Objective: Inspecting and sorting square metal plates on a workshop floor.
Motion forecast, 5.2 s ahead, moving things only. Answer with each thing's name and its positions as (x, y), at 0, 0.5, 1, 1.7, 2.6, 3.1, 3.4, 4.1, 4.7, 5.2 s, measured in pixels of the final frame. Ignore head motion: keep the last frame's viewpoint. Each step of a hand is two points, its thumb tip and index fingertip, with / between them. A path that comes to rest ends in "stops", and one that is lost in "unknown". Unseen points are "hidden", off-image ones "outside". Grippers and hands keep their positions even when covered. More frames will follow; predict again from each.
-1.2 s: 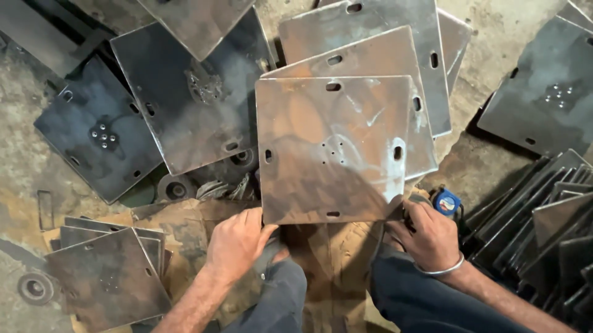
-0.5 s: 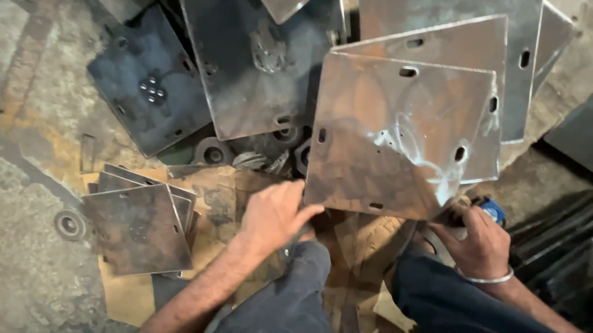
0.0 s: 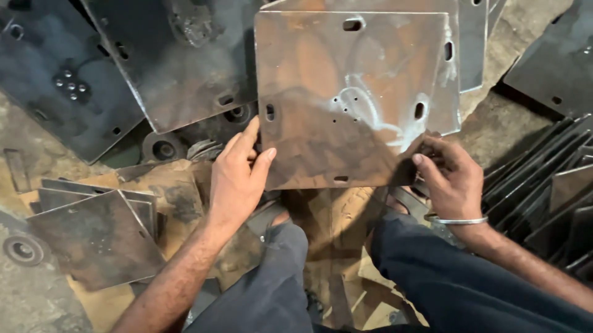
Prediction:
rusty square steel plate with slots: (346, 105) (349, 115) (343, 118) (344, 97) (347, 92) (363, 108) (345, 106) (341, 100) (347, 100) (349, 96)
left hand: (272, 152)/(257, 117) (277, 153)/(265, 114) (271, 154)/(257, 115) (277, 203)/(264, 189) (311, 172)/(329, 177) (293, 137)/(299, 144) (274, 143)/(248, 111) (273, 181)/(256, 155) (280, 180)/(261, 169) (281, 180)/(260, 170)
right hand: (418, 158)/(424, 141) (416, 156)/(426, 138) (417, 137)/(425, 120) (380, 19)/outside (405, 51)/(423, 21) (423, 134)/(450, 123) (405, 154)/(428, 130) (393, 186)/(421, 137) (398, 182)/(416, 153) (394, 182)/(412, 157)

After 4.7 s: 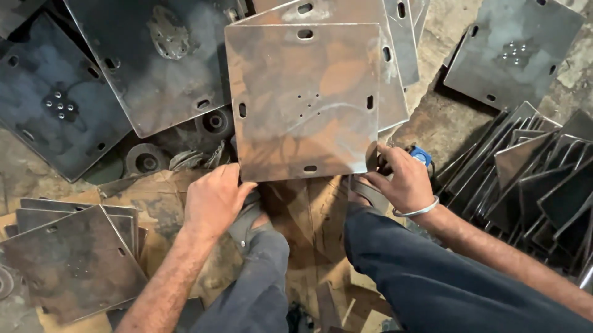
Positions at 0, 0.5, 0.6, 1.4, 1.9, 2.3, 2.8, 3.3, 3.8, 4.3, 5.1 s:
left hand: (255, 185)/(236, 176) (256, 184)/(234, 176) (256, 184)/(234, 178) (252, 186)/(230, 180) (249, 187)/(227, 179) (249, 186)/(229, 179) (238, 144)/(218, 122) (255, 122)/(238, 101) (250, 124)/(232, 101) (245, 125)/(229, 100) (261, 196)/(241, 168)
right hand: (365, 175)/(376, 147) (361, 175)/(373, 150) (360, 175)/(372, 150) (356, 173)/(371, 157) (356, 174)/(371, 157) (360, 173)/(373, 157) (378, 140)/(388, 122) (382, 106)/(386, 97) (379, 112)/(386, 99) (379, 110)/(381, 103) (370, 186)/(387, 151)

